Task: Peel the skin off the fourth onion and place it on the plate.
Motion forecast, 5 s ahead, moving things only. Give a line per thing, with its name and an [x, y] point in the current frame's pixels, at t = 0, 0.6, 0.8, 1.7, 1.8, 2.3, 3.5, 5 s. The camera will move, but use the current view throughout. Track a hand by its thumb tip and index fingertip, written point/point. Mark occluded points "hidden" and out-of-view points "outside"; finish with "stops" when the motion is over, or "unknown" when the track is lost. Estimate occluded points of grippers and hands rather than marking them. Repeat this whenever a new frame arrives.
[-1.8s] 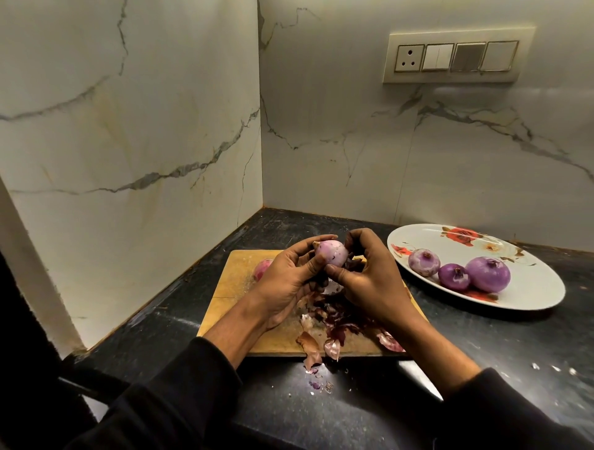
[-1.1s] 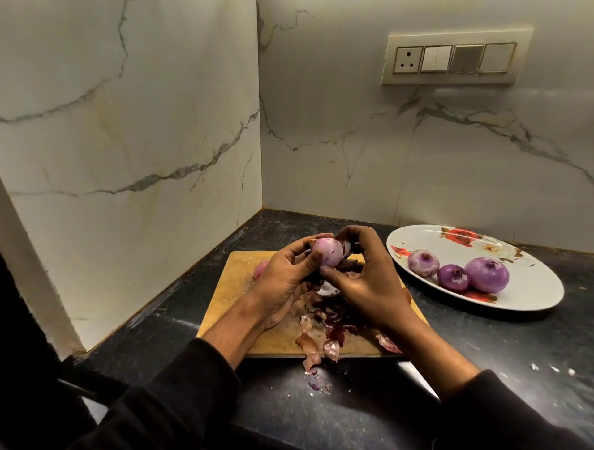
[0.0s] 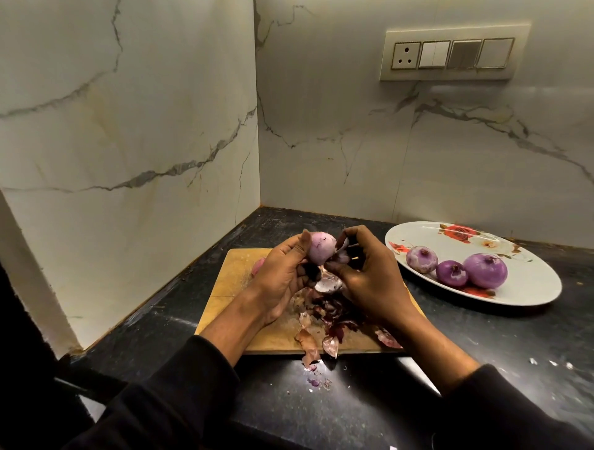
left hand: [307, 232]/[326, 237] [321, 247]/[328, 235] [322, 249]/[325, 234] [315, 243]/[321, 235] [318, 247]/[321, 235] [320, 251]/[325, 239] [306, 232]/[327, 237] [304, 230]/[329, 241]
right hand: [324, 266]/[337, 245] [337, 255]/[341, 252] [338, 253]/[341, 250] [332, 253]/[338, 242] [335, 253]/[340, 245] [338, 257]/[340, 254] [331, 256]/[334, 243] [334, 251]/[336, 235]

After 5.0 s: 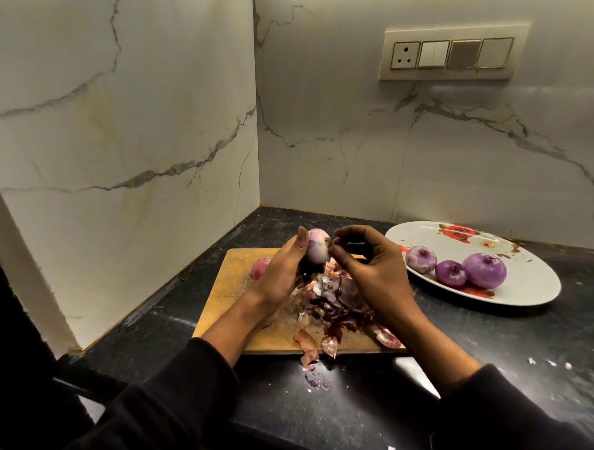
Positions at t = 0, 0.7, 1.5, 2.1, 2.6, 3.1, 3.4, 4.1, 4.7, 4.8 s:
left hand: [303, 230]/[328, 241] [311, 232]/[331, 242] [312, 239]/[318, 229] [325, 255]/[318, 238] [324, 254]/[324, 233] [319, 246]/[325, 234] [308, 238]/[317, 231] [319, 252]/[321, 233] [327, 258]/[323, 235] [328, 258]/[324, 237]
right hand: [333, 252]/[335, 235] [331, 252]/[336, 245] [332, 246]/[334, 231] [330, 251]/[330, 235] [344, 246]/[342, 233] [341, 247]/[337, 236] [354, 242]/[345, 230] [331, 247]/[334, 229] [336, 249]/[335, 237] [337, 249]/[336, 238]

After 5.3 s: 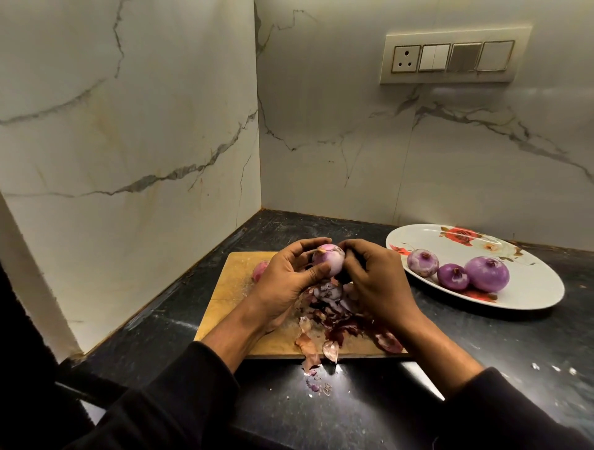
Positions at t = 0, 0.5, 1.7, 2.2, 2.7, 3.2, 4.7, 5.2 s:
small red onion: [328, 259] [326, 260] [326, 264] [329, 258] [322, 252] [321, 251] [409, 231] [453, 241]
left hand: [328, 267]/[327, 242] [324, 264]/[328, 244] [326, 263]/[330, 246] [326, 259]/[329, 238] [313, 250]/[321, 237] [316, 250]/[321, 237] [398, 240]/[397, 218] [445, 247]/[439, 232]
right hand: [346, 251]/[335, 245] [338, 251]/[330, 244] [337, 259]/[334, 251] [345, 249]/[339, 242] [339, 252]/[337, 236] [330, 270]/[335, 255] [402, 239]/[408, 220] [456, 242]/[450, 232]

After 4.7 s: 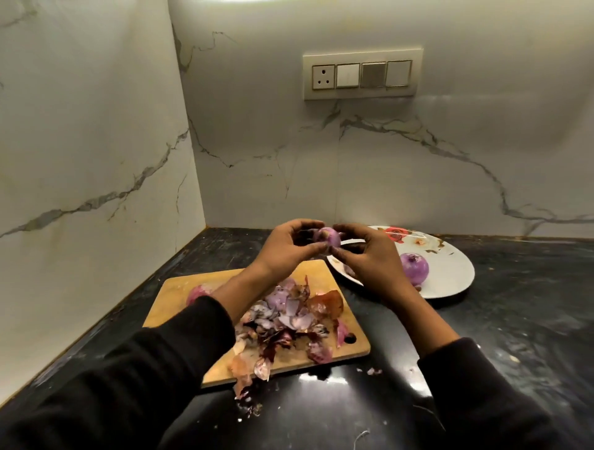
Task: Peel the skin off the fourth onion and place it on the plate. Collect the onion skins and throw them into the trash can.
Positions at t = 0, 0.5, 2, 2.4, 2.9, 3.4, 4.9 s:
small red onion: [327, 240] [375, 243] [376, 258] stops
pile of onion skins: [286, 322] [286, 322] [286, 322] [271, 311] [265, 312] [269, 317] [273, 310]
left hand: [324, 249]/[323, 227] [373, 248]/[367, 235] [231, 266]/[235, 259] [231, 280]/[229, 280] [232, 249]/[238, 258] [249, 270]/[256, 268] [278, 361]/[284, 339]
right hand: [327, 248]/[332, 228] [381, 243]/[375, 234] [309, 284]/[316, 267] [284, 293]/[295, 288] [227, 389]/[256, 287] [266, 310]/[276, 279] [295, 353]/[281, 337]

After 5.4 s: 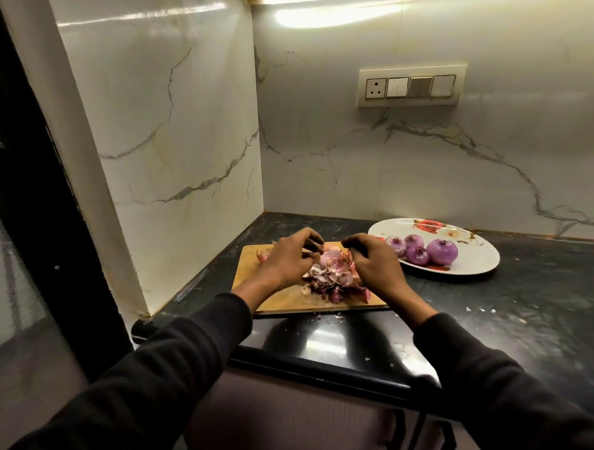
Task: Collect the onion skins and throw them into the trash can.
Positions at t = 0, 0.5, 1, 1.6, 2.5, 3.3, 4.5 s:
pile of onion skins: [335, 275] [322, 272] [306, 271] [304, 266] [300, 270] [310, 291] [310, 291]
wooden cutting board: [314, 276] [314, 276] [314, 276] [314, 276] [314, 276] [302, 262] [300, 219]
left hand: [315, 258]/[322, 244] [304, 257]/[314, 239] [288, 233]/[282, 244] [297, 221]/[303, 234] [305, 236]/[314, 251] [259, 233]/[262, 237] [229, 216]/[223, 200]
right hand: [352, 247]/[343, 241] [332, 246]/[338, 248] [310, 232]/[317, 243] [302, 284]/[315, 246] [308, 238]/[305, 240] [352, 249]/[350, 248] [368, 209]/[372, 207]

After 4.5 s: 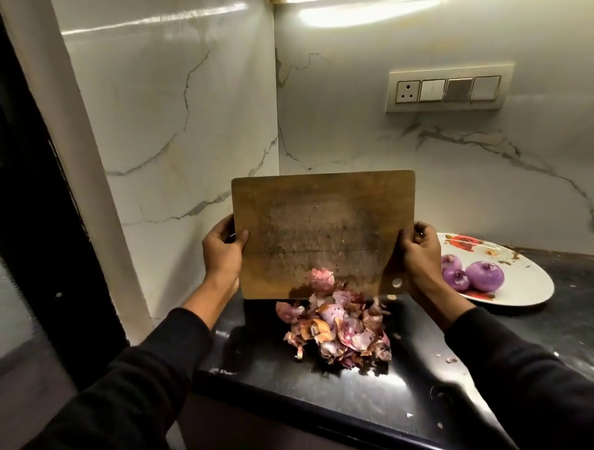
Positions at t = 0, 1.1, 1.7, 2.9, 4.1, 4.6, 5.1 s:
pile of onion skins: [335, 322] [335, 322] [335, 322] [335, 322] [335, 322] [343, 326] [350, 312]
wooden cutting board: [323, 236] [326, 234] [322, 236] [322, 251] [327, 261] stops
left hand: [246, 233]/[240, 215] [243, 238]/[244, 225] [244, 245]/[245, 238] [260, 247]/[256, 248] [289, 279]/[286, 252] [342, 286]/[330, 273] [341, 285]/[351, 290]
right hand: [401, 227]/[405, 224] [404, 241]/[400, 235] [399, 242]/[395, 238] [381, 251]/[382, 252] [398, 262]/[394, 267] [352, 280]/[343, 282] [361, 287]/[346, 293]

